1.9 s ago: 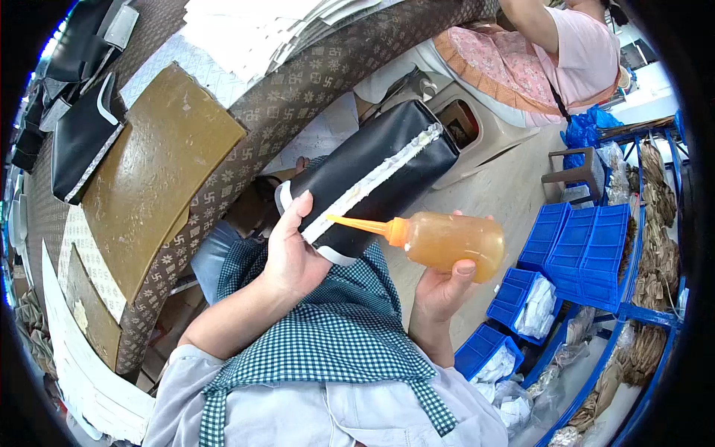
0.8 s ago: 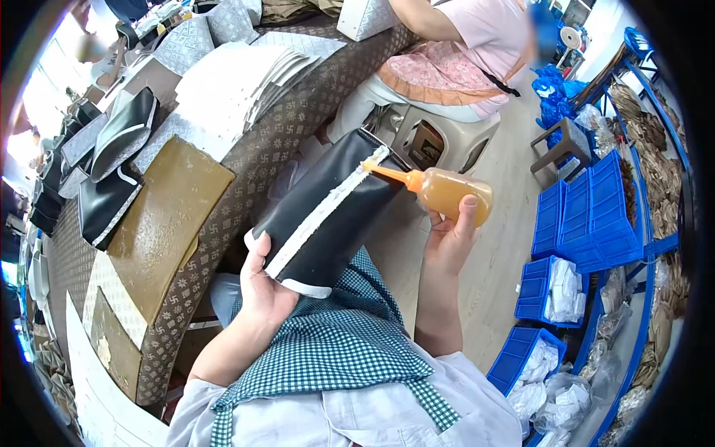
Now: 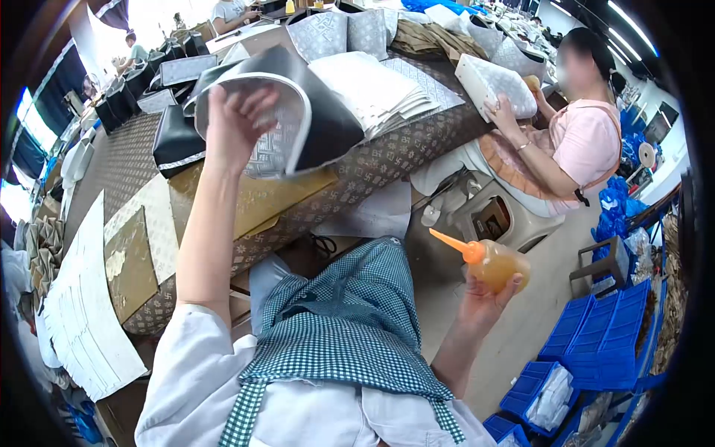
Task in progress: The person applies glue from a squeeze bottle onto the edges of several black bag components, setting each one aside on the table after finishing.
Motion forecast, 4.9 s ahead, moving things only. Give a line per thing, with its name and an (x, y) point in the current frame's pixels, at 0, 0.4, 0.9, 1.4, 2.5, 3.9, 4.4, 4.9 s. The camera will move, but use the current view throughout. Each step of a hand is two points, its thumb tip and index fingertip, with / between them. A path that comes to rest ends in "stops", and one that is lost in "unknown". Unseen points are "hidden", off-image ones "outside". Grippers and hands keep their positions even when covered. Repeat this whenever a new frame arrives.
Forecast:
orange glue squeeze bottle: (495, 265) (474, 227) (437, 116) (384, 6) (335, 3) (299, 15) (308, 21) (300, 17)
black bag shell with white trim: (285, 114) (273, 120) (275, 79) (258, 79) (253, 82) (251, 61) (152, 102) (89, 193)
left hand: (214, 87)/(253, 86) (301, 158)/(298, 163) (241, 65)/(245, 69) (192, 69)/(220, 65) (189, 65)/(217, 67) (192, 59)/(222, 61) (92, 83)/(104, 88) (122, 152)/(118, 162)
right hand: (521, 281)/(509, 256) (500, 237)/(483, 219) (461, 112)/(446, 111) outside/(401, 5) outside outside/(313, 10) (327, 1)/(317, 13) (315, 1)/(306, 11)

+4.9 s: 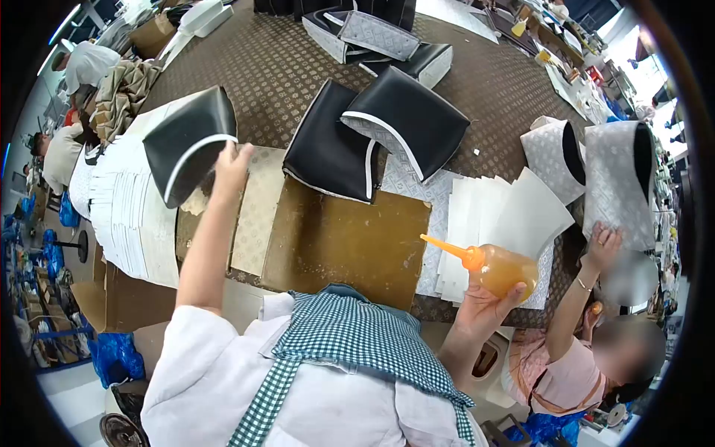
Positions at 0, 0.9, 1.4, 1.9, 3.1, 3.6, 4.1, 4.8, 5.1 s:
orange glue squeeze bottle: (503, 270) (526, 289) (539, 305) (547, 301) (497, 306) (511, 303) (531, 296) (522, 299) (522, 299)
black bag shell with white trim: (192, 143) (228, 158) stops
black bag shell with white trim: (330, 145) (374, 177) (436, 241) (441, 253) (449, 252) (444, 250) (443, 249) (386, 203) (372, 176)
left hand: (248, 147)/(239, 141) (414, 105)/(406, 103) (381, 255)/(397, 243) (381, 259)/(405, 254) (387, 249)/(414, 251) (384, 248)/(408, 248) (383, 246)/(405, 246) (363, 244)/(376, 212) (390, 202)/(371, 210)
right hand: (522, 288)/(516, 258) (544, 310)/(539, 283) (551, 326)/(551, 299) (556, 313)/(562, 307) (513, 321)/(518, 297) (530, 317)/(525, 292) (546, 309)/(545, 292) (539, 317)/(535, 289) (537, 318)/(533, 294)

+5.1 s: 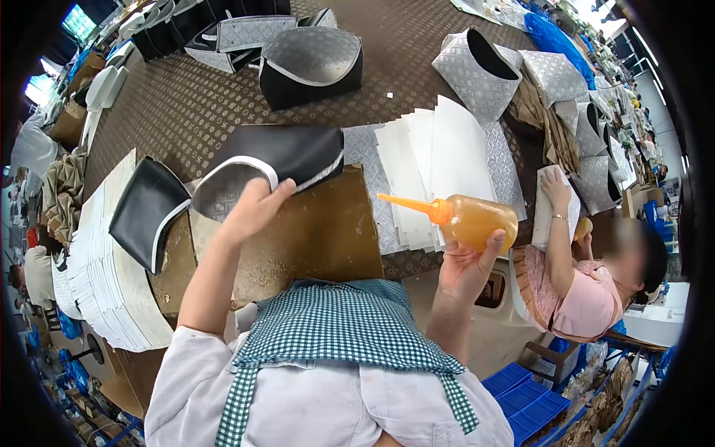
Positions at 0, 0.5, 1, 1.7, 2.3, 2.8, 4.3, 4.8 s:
orange glue squeeze bottle: (477, 222) (498, 204) (487, 180) (465, 204) (440, 224) (450, 213) (453, 164) (475, 169)
black bag shell with white trim: (274, 165) (340, 193) (343, 198) (347, 194) (349, 193) (351, 192) (139, 191) (155, 196)
left hand: (291, 183)/(282, 197) (260, 217)/(297, 208) (260, 221)/(298, 212) (264, 218)/(305, 210) unknown
right hand: (503, 237)/(490, 212) (521, 218)/(511, 193) (503, 184)/(511, 176) (485, 216)/(485, 191) (462, 240)/(470, 201) (473, 227)/(476, 191) (484, 183)/(469, 150) (504, 180)/(490, 157)

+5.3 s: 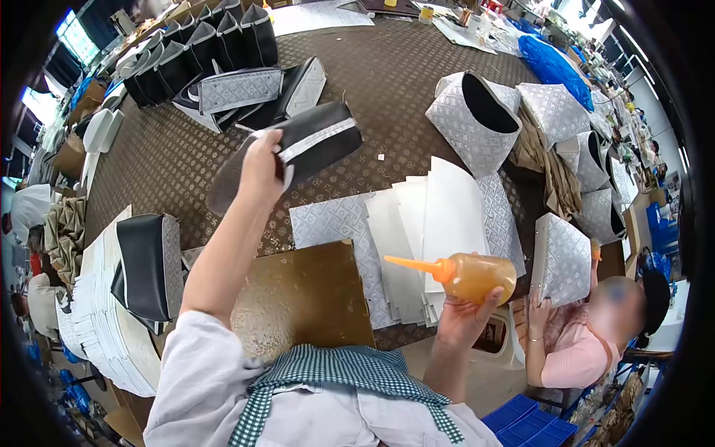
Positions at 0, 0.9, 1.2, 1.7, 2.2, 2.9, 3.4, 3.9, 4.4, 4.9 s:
orange glue squeeze bottle: (477, 277) (444, 271) (441, 267) (405, 292) (403, 293) (380, 321) (429, 264) (406, 275) (375, 319) (390, 315)
black bag shell with white trim: (296, 154) (310, 282) (309, 281) (307, 273) (309, 270) (311, 264) (302, 269) (304, 267) (306, 261) (294, 259)
left hand: (275, 132)/(278, 135) (238, 338)/(265, 321) (236, 336)/(263, 319) (235, 329)/(262, 313) (237, 324)/(263, 309) (237, 318)/(263, 302) (231, 323)/(262, 305) (234, 321)/(261, 303) (233, 316)/(257, 300) (222, 312)/(244, 297)
right hand: (503, 293)/(494, 261) (454, 288)/(483, 254) (456, 279)/(472, 249) (423, 304)/(430, 268) (423, 306)/(426, 270) (399, 340)/(409, 287) (448, 275)/(448, 245) (428, 283)/(429, 250) (396, 336)/(404, 282) (415, 328)/(411, 283)

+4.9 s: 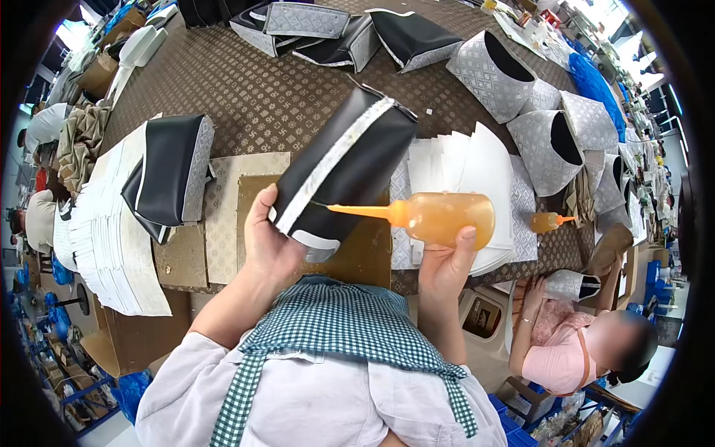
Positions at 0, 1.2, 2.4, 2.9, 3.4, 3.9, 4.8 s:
orange glue squeeze bottle: (447, 219) (515, 229) (477, 196) (468, 201) (444, 222) (452, 219) (479, 198)
black bag shell with white trim: (341, 170) (349, 189) (348, 184) (358, 179) (361, 176) (364, 176) (190, 122)
left hand: (269, 189)/(299, 177) (286, 207)/(305, 195) (284, 199)/(306, 192) (289, 194)/(311, 186) (291, 188)/(314, 180) (290, 189)/(313, 180) (98, 131)/(102, 127)
right hand: (474, 230)/(468, 196) (532, 244)/(528, 219) (496, 206)/(496, 187) (486, 213)/(484, 189) (467, 237)/(476, 200) (473, 235)/(478, 200) (502, 220)/(494, 189)

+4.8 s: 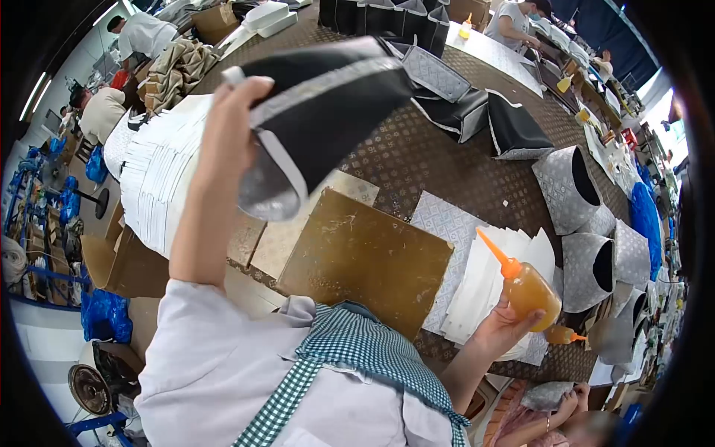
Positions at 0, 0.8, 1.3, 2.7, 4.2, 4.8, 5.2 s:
orange glue squeeze bottle: (531, 294) (540, 281) (533, 240) (539, 339) (546, 324) (525, 318) (523, 320)
black bag shell with white trim: (313, 117) (242, 132) stops
black bag shell with white trim: (456, 112) (456, 112) (446, 157) (449, 250) (446, 265) (451, 262) (454, 260)
left hand: (267, 79)/(266, 76) (452, 146)/(452, 116) (441, 183)/(439, 176) (458, 268)/(439, 279) (403, 237)/(422, 241) unknown
right hand: (542, 316)/(543, 291) (555, 293)/(548, 278) (551, 247)/(545, 237) (539, 303)/(535, 278) (553, 335)/(563, 330) (535, 332)/(542, 315) (532, 336)/(544, 316)

